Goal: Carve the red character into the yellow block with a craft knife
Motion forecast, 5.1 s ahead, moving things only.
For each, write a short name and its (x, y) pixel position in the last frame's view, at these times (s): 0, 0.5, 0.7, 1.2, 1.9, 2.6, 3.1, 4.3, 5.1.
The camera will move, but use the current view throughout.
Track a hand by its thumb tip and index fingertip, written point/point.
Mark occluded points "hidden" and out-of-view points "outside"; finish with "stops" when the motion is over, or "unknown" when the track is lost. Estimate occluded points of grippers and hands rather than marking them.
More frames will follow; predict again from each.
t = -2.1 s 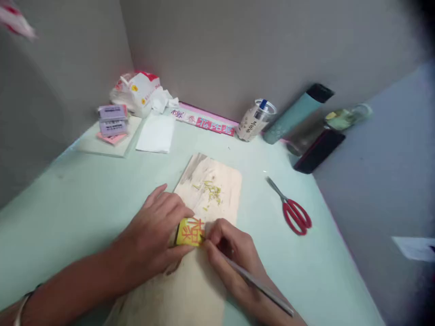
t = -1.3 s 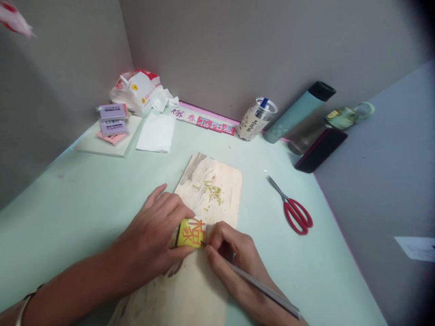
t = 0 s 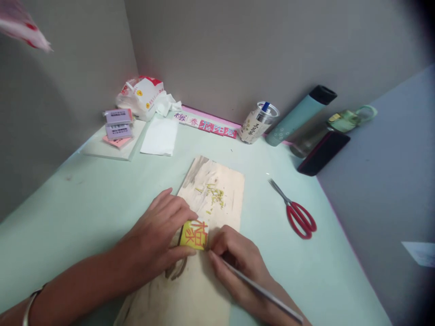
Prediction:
silver craft knife: (254, 284) (252, 267) (252, 267) (252, 269) (252, 271) (255, 266) (254, 273) (255, 273) (231, 294)
left hand: (194, 244)/(197, 225) (200, 237)/(205, 244) (202, 234)/(205, 244) (202, 229)/(200, 242) (195, 234)/(199, 214) (196, 240)/(200, 226) (198, 240)/(201, 225) (197, 240)/(200, 226) (201, 241)/(199, 224)
right hand: (213, 253)/(220, 269) (211, 248)/(224, 259) (210, 247)/(223, 257) (212, 249)/(225, 258) (212, 251)/(226, 261) (217, 242)/(227, 252) (215, 243)/(226, 254) (216, 244)/(226, 255) (211, 256)/(209, 275)

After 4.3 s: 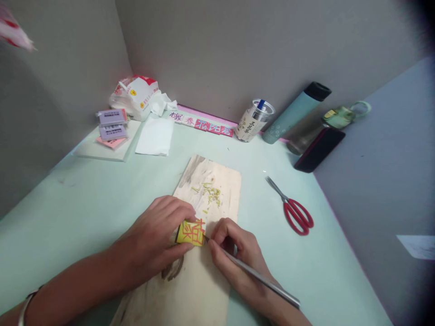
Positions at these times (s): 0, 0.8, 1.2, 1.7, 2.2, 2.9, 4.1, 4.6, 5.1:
silver craft knife: (251, 271) (227, 292) (248, 262) (229, 296) (247, 278) (248, 261) (223, 247) stops
left hand: (193, 239)/(196, 226) (196, 240)/(195, 224) (194, 240)/(195, 225) (197, 243)/(195, 226) (195, 239)/(201, 228) (193, 238)/(204, 239) (196, 227)/(197, 240) (185, 218)/(184, 228) (180, 211)/(184, 211)
right hand: (212, 243)/(222, 253) (207, 255)/(205, 274) (210, 240)/(222, 253) (205, 259)/(205, 274) (211, 247)/(215, 265) (211, 246)/(221, 253) (202, 248)/(208, 234) (200, 247)/(207, 228) (201, 248)/(209, 234)

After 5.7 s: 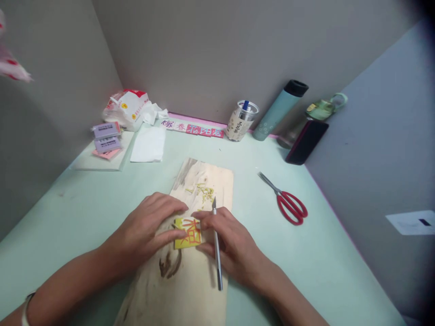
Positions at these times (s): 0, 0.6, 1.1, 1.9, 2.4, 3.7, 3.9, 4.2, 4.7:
silver craft knife: (217, 244) (255, 232) (246, 223) (241, 235) (238, 241) (241, 239) (241, 237) (239, 239) (239, 240)
left hand: (185, 227)/(186, 213) (189, 254)/(183, 228) (184, 241)/(192, 205) (183, 231)/(192, 209) (185, 231)/(192, 208) stops
right hand: (198, 244)/(200, 235) (224, 215)/(210, 216) (214, 216)/(217, 219) (211, 225)/(213, 234) (207, 228)/(211, 237) (211, 226)/(216, 239) (210, 225)/(215, 238) (209, 226)/(213, 238) (209, 228)/(215, 240)

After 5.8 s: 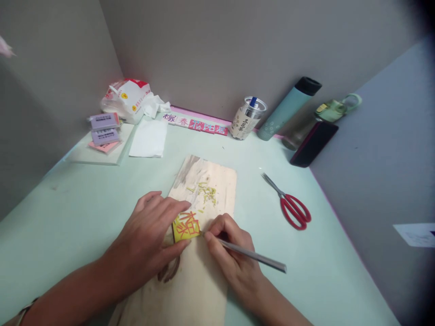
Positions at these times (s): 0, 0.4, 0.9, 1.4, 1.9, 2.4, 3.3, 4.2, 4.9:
yellow block with red character: (186, 226) (183, 232) (182, 231) (183, 232) (183, 233) stops
silver craft knife: (243, 251) (238, 261) (237, 258) (240, 245) (234, 275) (238, 263) (254, 240) (251, 231) (251, 232)
left hand: (186, 233)/(191, 210) (190, 237)/(191, 214) (189, 233)/(191, 214) (187, 230)/(197, 224) (187, 229)/(191, 224) (187, 229)/(196, 231) (188, 222)/(194, 230) (185, 226)/(195, 230) (186, 235)/(187, 238)
right hand: (209, 232)/(215, 246) (206, 235)/(209, 249) (206, 235)/(208, 247) (208, 230)/(212, 242) (205, 242)/(202, 256) (207, 240)/(207, 253) (223, 220)/(208, 224) (215, 216)/(218, 225) (216, 218)/(220, 227)

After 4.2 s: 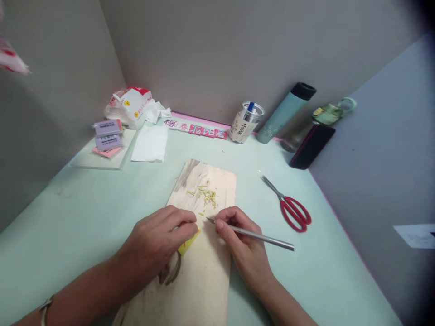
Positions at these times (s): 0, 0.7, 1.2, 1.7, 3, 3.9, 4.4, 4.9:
yellow block with red character: (185, 239) (184, 239) (180, 238) hidden (189, 243) (193, 244) stops
silver craft knife: (250, 234) (250, 234) (240, 247) (235, 253) (244, 250) (239, 270) (236, 280) (218, 286)
left hand: (186, 228)/(196, 233) (187, 238)/(188, 241) (183, 246)/(187, 227) unknown
right hand: (215, 219)/(218, 228) (216, 221)/(220, 229) (204, 238)/(213, 247) (201, 240)/(210, 251) (210, 236)/(218, 247) (204, 240)/(212, 253) (204, 244)/(207, 257) (201, 251)/(200, 268)

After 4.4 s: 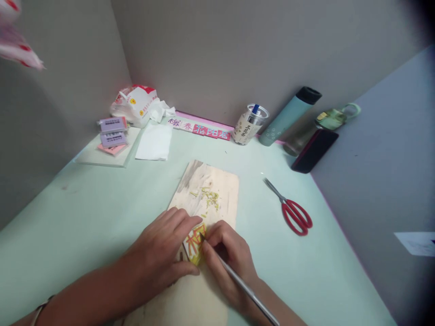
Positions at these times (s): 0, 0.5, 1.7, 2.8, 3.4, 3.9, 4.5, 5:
silver craft knife: (239, 281) (221, 287) (243, 270) (217, 304) (219, 308) (223, 283) (248, 226) (247, 231)
left hand: (192, 264)/(202, 226) (191, 264)/(206, 225) (192, 261)/(203, 234) (185, 249)/(199, 226) (186, 250)/(194, 237) (186, 250)/(194, 238) (180, 253)/(194, 236) (180, 254)/(193, 238)
right hand: (207, 244)/(211, 257) (204, 251)/(204, 268) (210, 241)/(216, 253) (206, 254)/(200, 269) (206, 261)/(195, 266) (210, 250)/(201, 253) (219, 224)/(218, 229) (220, 224)/(216, 234)

